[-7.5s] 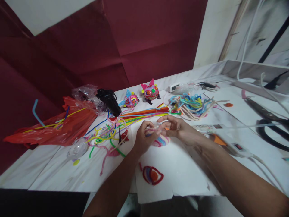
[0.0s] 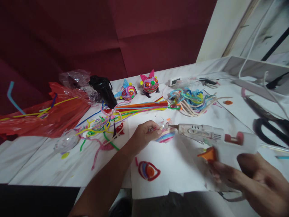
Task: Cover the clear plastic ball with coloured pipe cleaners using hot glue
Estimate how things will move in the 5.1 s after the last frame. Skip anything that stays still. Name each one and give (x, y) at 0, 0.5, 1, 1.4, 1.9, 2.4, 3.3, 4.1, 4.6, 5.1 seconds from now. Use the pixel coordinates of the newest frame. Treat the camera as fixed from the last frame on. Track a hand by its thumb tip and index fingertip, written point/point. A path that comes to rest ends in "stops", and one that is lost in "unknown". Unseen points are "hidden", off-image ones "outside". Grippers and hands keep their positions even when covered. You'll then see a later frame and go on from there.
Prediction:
white hot glue gun with orange trigger: (221, 143) (221, 139) (220, 136) stops

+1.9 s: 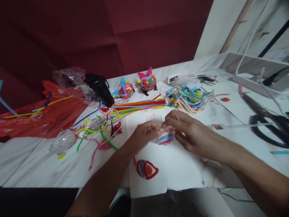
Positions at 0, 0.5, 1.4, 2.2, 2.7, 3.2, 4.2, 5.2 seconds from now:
left hand: (164, 132)/(157, 133) (163, 129)/(156, 132) (160, 132)/(155, 134) (161, 133)/(154, 134) (159, 132)/(152, 133) stops
right hand: (175, 130)/(165, 133) (174, 133)/(163, 134) (165, 130)/(164, 122) (165, 135)/(164, 121) (163, 134)/(163, 119) (164, 135)/(163, 119) (162, 136)/(162, 120) (160, 137)/(163, 120)

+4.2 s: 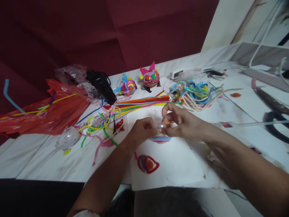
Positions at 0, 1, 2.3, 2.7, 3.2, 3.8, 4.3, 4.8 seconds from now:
left hand: (162, 132)/(153, 132) (165, 132)/(153, 132) (160, 125)/(153, 129) (159, 127)/(154, 129) (161, 130)/(154, 131) (162, 134)/(154, 134) (158, 121)/(158, 120) (161, 126)/(156, 126)
right hand: (164, 134)/(164, 118) (163, 135)/(166, 118) (164, 130)/(166, 115) (165, 130)/(165, 114) (165, 134)/(165, 116) (165, 137)/(166, 119) (166, 132)/(171, 112) (166, 129)/(171, 112)

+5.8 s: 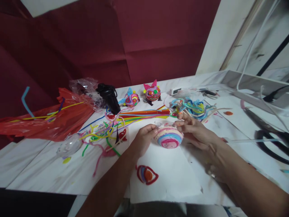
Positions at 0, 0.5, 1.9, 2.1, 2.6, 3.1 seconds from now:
clear plastic ball wrapped in pipe cleaners: (169, 136) (168, 132) (175, 117) (176, 115) (174, 115) (173, 113)
left hand: (160, 130)/(158, 132) (157, 127)/(156, 124) (165, 113)/(168, 114) (164, 109)/(170, 110) (165, 115)/(167, 113) (155, 109)/(162, 112)
right hand: (176, 130)/(179, 118) (177, 127)/(179, 117) (186, 106)/(185, 108) (184, 109)/(187, 108) (184, 113)/(183, 107) (184, 110)/(184, 106)

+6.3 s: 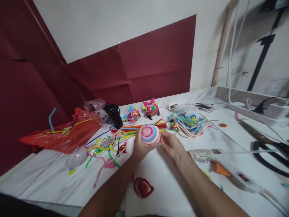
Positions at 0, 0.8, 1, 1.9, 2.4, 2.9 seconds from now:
clear plastic ball wrapped in pipe cleaners: (150, 135) (149, 135) (147, 134) (155, 146) (156, 143) (155, 141)
left hand: (158, 142)/(146, 125) (156, 143)/(147, 125) (152, 141)/(145, 125) (152, 161)/(151, 131) (158, 158)/(149, 129) (156, 150)/(149, 128)
right hand: (157, 130)/(161, 128) (156, 131)/(160, 129) (165, 128)/(170, 126) (193, 135)/(190, 137) (189, 132)/(189, 134) (195, 121)/(195, 124)

